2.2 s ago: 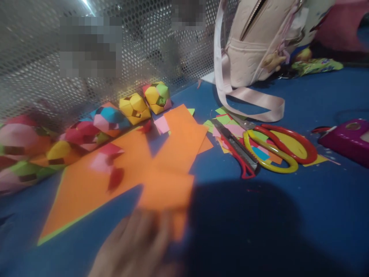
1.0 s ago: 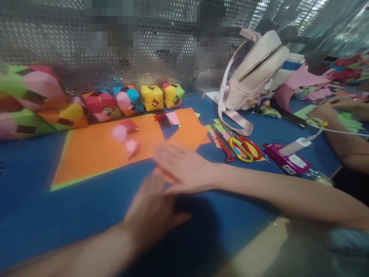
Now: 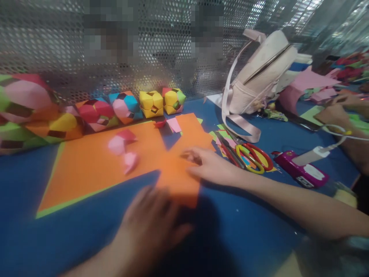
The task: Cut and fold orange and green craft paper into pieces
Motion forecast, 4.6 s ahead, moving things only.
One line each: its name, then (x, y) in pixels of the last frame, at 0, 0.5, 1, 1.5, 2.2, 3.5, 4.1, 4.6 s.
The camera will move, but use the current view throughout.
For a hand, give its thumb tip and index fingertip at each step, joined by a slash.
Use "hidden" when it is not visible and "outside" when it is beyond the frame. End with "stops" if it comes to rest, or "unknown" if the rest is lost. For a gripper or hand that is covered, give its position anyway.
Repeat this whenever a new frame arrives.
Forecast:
small folded orange paper: (179, 181) (169, 182) (171, 197) (177, 174) (174, 164) (170, 172) (169, 170) (171, 174)
left hand: (182, 218)/(174, 204) (150, 219)/(175, 216) unknown
right hand: (189, 168)/(180, 155) (191, 198)/(188, 201) (188, 218)/(183, 211) (191, 180)/(197, 184) (194, 168)/(189, 165) (185, 186)/(194, 192) (196, 180)/(197, 182) (229, 155)/(228, 145)

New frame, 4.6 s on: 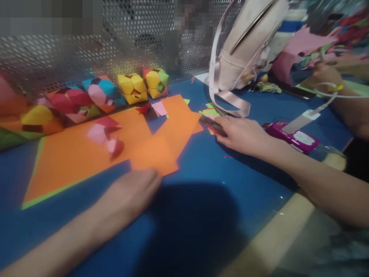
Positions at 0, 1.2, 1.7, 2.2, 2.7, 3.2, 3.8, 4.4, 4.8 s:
small folded orange paper: (153, 157) (156, 166) (158, 170) (161, 172) (160, 170) (160, 170) (160, 170) (160, 171) (159, 174)
red and black utility knife: (217, 127) (203, 143) (208, 138) (216, 161) (221, 174) (221, 179) (221, 189) (212, 197) (204, 203)
left hand: (149, 186)/(156, 189) (161, 183)/(152, 157) (158, 181)/(155, 152) (156, 181)/(168, 164) (161, 184)/(167, 174) (162, 184)/(168, 176) (161, 185)/(167, 176) (160, 181)/(165, 173) (156, 177)/(163, 173)
right hand: (215, 133)/(215, 124) (214, 152)/(202, 146) (216, 150)/(203, 144) (222, 168)/(209, 164) (225, 180)/(212, 172) (228, 189)/(215, 183) (228, 196)/(212, 188) (224, 202)/(208, 192) (222, 206)/(210, 198)

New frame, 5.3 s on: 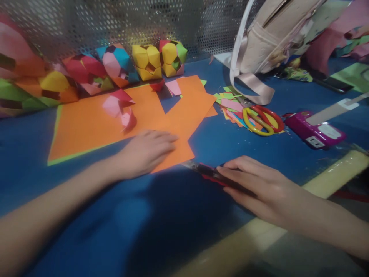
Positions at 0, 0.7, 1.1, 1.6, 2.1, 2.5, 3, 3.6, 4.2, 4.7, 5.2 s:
small folded orange paper: (170, 151) (170, 151) (170, 151) (170, 151) (170, 151) (171, 152) (170, 151) (170, 151) (170, 149) (171, 139) (174, 141)
red and black utility knife: (216, 175) (208, 180) (200, 182) (195, 183) (192, 182) (190, 183) (176, 186) (225, 122) (233, 123) stops
left hand: (168, 152)/(174, 150) (169, 153)/(174, 151) (169, 153)/(174, 151) (169, 153)/(174, 151) (169, 153)/(174, 151) (169, 153)/(175, 151) (169, 153)/(174, 151) (172, 159)/(173, 148) (170, 153)/(167, 152) (165, 156)/(171, 154) (165, 157)/(177, 148)
right hand: (226, 186)/(214, 177) (220, 189)/(209, 183) (214, 190)/(204, 185) (209, 191)/(199, 183) (206, 190)/(196, 184) (203, 191)/(193, 186) (199, 191)/(188, 187) (229, 129)/(224, 124) (191, 159)/(187, 155) (190, 148)/(185, 150) (190, 159)/(176, 150)

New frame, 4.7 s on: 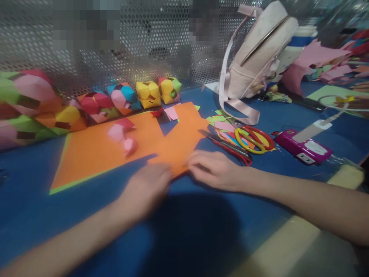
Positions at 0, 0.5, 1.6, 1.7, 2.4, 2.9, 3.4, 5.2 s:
small folded orange paper: (172, 162) (175, 164) (166, 146) (165, 145) (155, 139) (152, 137) (128, 123) (156, 135)
long orange paper rectangle: (183, 138) (183, 138) (183, 138) (183, 138) (183, 138) (181, 138) (149, 160) (152, 200)
left hand: (166, 179)/(173, 177) (166, 181)/(178, 172) (146, 158)/(158, 150) (145, 155)/(156, 148) (139, 152)/(148, 143) (139, 151)/(145, 143) (114, 133)/(122, 134) unknown
right hand: (190, 171)/(186, 173) (191, 182)/(177, 173) (193, 152)/(185, 142) (189, 154)/(181, 143) (179, 133)/(164, 128) (192, 125)/(189, 120) (175, 138)/(163, 130) (186, 139)/(179, 138)

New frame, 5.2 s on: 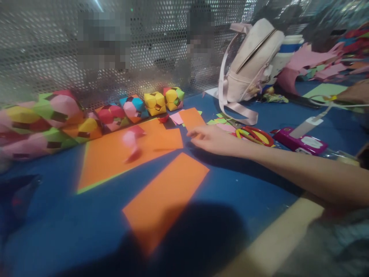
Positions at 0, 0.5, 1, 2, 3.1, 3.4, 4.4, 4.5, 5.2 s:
small folded orange paper: (163, 139) (163, 139) (163, 139) (161, 132) (163, 139) (171, 138) stops
long orange paper rectangle: (165, 197) (165, 197) (165, 197) (165, 197) (165, 197) (165, 197) (181, 184) (183, 186) (196, 171)
right hand: (193, 140)/(186, 139) (196, 158)/(192, 158) (193, 161)/(191, 160) (196, 163)/(193, 161) (197, 164)/(195, 162) (207, 152)/(203, 152) (203, 154)/(190, 147) (201, 156)/(194, 153) (201, 137)/(201, 146)

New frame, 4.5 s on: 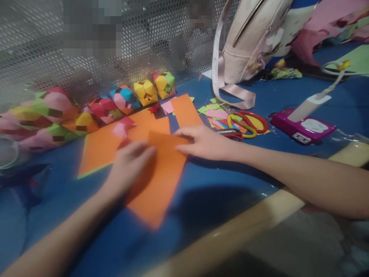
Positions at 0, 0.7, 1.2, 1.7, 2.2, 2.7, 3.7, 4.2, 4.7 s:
long orange paper rectangle: (160, 175) (176, 161) (167, 166) (169, 167) stops
left hand: (155, 149)/(151, 155) (161, 160)/(157, 146) (157, 156)/(150, 146) (140, 155)/(147, 149) (163, 170)/(165, 171) (168, 186)/(169, 188) (187, 209)/(176, 193) (188, 208)/(177, 195) (198, 228)/(181, 196)
right hand: (178, 147)/(172, 144) (177, 128)/(180, 136) (183, 163)/(179, 168) (188, 170)/(186, 175) (190, 174)/(188, 179) (190, 174)/(191, 181) (197, 173)/(192, 180) (197, 174)/(192, 180) (195, 176)/(190, 183)

